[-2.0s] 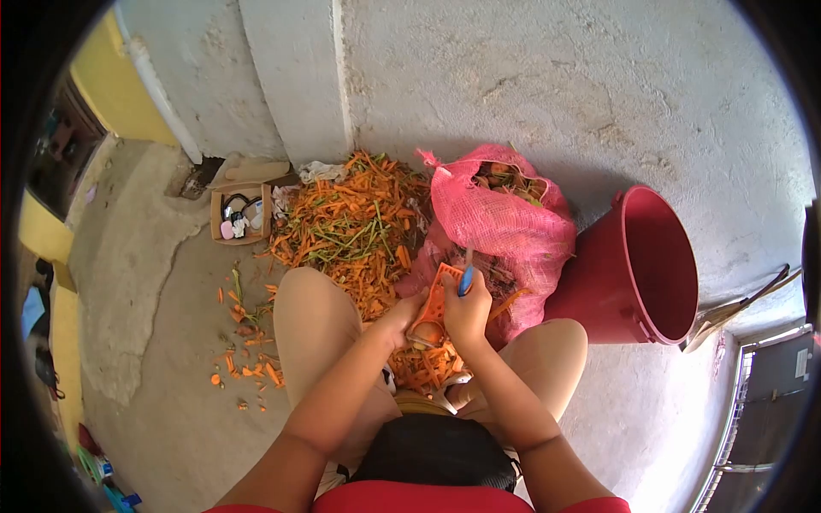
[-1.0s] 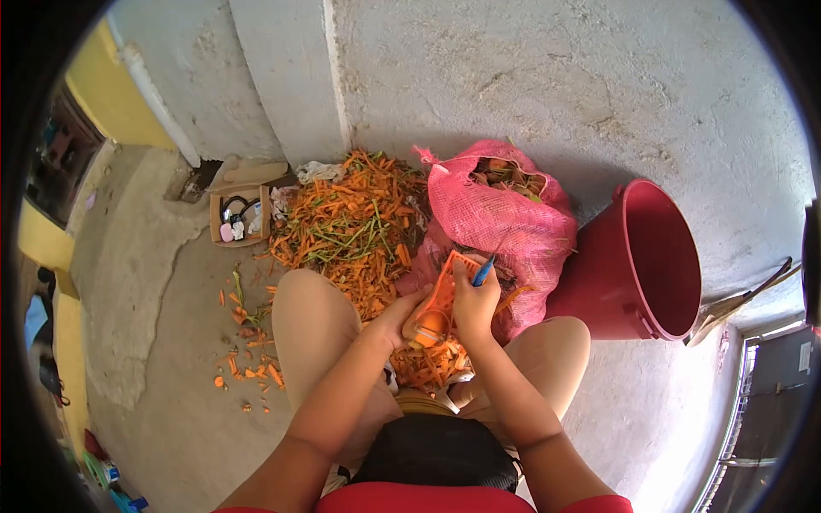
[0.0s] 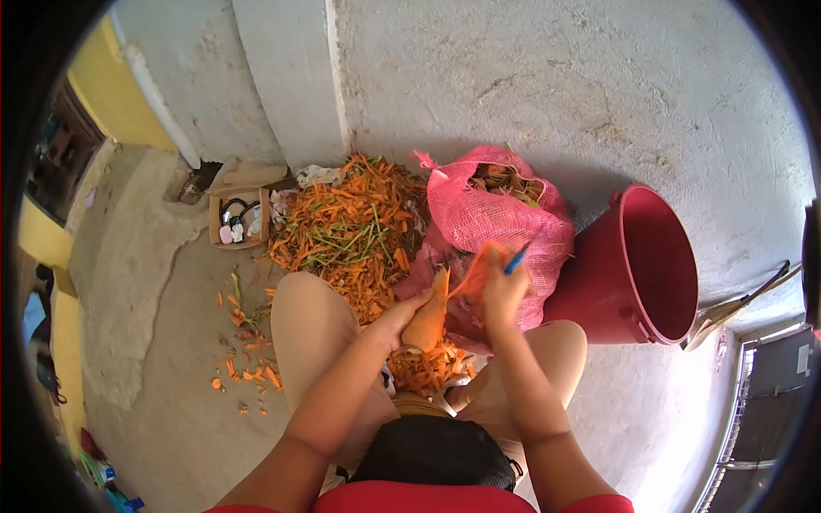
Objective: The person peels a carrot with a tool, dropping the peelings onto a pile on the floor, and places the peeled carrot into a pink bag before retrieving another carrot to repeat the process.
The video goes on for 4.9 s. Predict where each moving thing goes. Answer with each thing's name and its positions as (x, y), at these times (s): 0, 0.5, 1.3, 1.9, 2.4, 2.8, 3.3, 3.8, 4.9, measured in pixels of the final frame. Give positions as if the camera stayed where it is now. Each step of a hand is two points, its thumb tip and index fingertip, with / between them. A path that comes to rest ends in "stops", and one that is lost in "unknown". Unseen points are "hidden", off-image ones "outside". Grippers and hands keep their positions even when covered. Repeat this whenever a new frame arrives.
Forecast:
large carrot: (427, 318) (424, 327) (423, 331) (425, 321) (426, 338) (428, 336) (430, 325) (417, 315) (423, 330)
orange plastic peeler-grater: (477, 272) (433, 299) (436, 303) (466, 275) (433, 309) (434, 306) (529, 245) (475, 261) (429, 302)
blue-handled knife: (520, 255) (464, 259) (469, 272) (506, 252) (464, 278) (462, 274) (559, 230) (460, 268) (457, 263)
left hand: (428, 290)/(444, 305) (430, 289)/(446, 301) (426, 288)/(444, 302) (428, 292)/(441, 307) (427, 290)/(445, 301) (428, 288)/(447, 300) (431, 297)/(450, 311) (432, 307)/(420, 301) (423, 293)/(441, 302)
right hand: (494, 247)/(495, 250) (447, 272)/(453, 273) (450, 278)/(455, 278) (479, 251)/(480, 250) (448, 284)/(452, 283) (449, 279)/(456, 279) (536, 231)/(533, 233) (475, 264)/(483, 248) (441, 277)/(449, 278)

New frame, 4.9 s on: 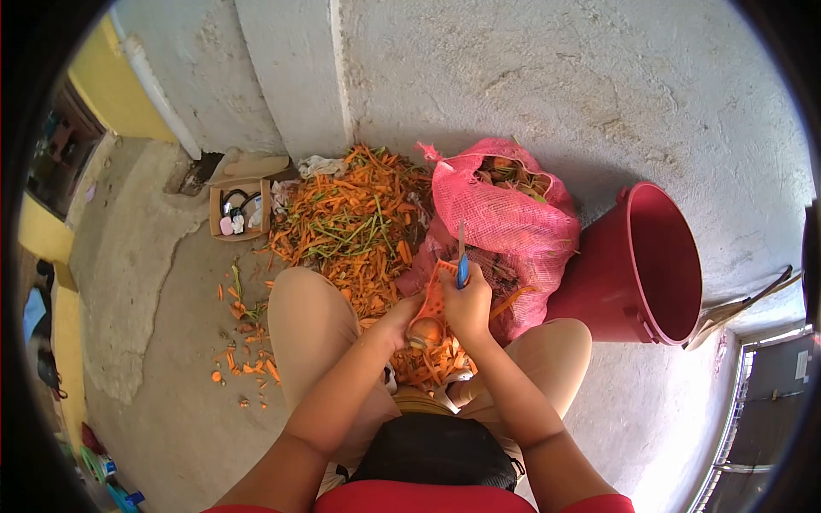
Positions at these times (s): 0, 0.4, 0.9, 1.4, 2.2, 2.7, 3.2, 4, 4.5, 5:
large carrot: (426, 327) (432, 319) (426, 329) (426, 313) (426, 322) (433, 329) (429, 310) (425, 310) (424, 315) (410, 295)
orange plastic peeler-grater: (434, 299) (514, 255) (447, 288) (458, 281) (442, 292) (495, 263) (457, 284) (466, 316) (460, 337) (450, 309)
blue-handled knife: (463, 259) (548, 241) (486, 267) (507, 257) (484, 263) (528, 244) (497, 254) (467, 285) (457, 321) (457, 278)
left hand: (427, 289)/(446, 299) (428, 293)/(448, 308) (436, 293)/(451, 311) (424, 284)/(444, 298) (430, 288)/(447, 298) (433, 300)/(453, 318) (424, 285)/(443, 297) (428, 300)/(442, 309) (430, 313)/(447, 313) (403, 272)/(421, 283)
right hand: (446, 273)/(454, 274) (529, 236)/(531, 241) (470, 260)/(476, 260) (473, 257)/(478, 253) (453, 268)/(465, 259) (509, 241)/(517, 248) (469, 258)/(472, 254) (459, 294)/(465, 293) (454, 327)/(463, 326) (449, 288)/(456, 295)

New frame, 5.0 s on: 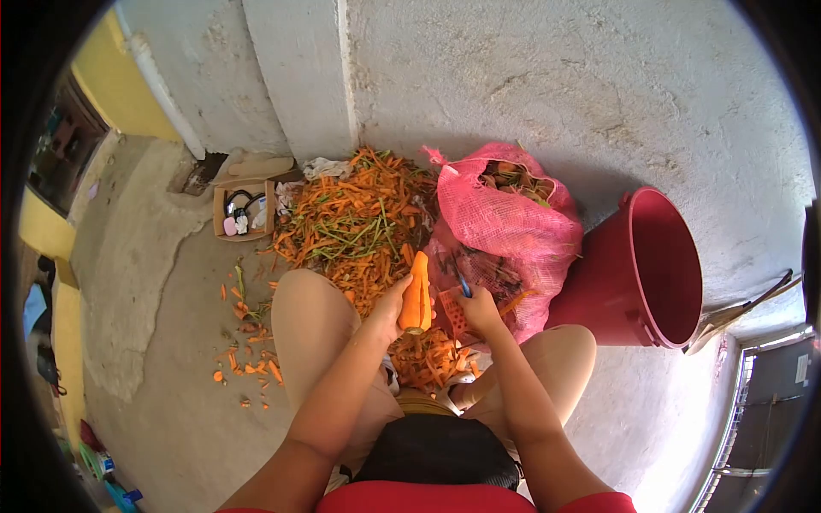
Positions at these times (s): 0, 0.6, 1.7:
large carrot: (416, 298) (420, 300) (447, 306)
orange plastic peeler-grater: (454, 312) (466, 313) (484, 301)
blue-handled knife: (462, 281) (483, 282) (516, 260)
left hand: (409, 275)/(427, 285) (418, 277)/(434, 289) (444, 307)/(459, 293)
right hand: (454, 291)/(460, 298) (469, 287)/(472, 297) (495, 268)/(485, 273)

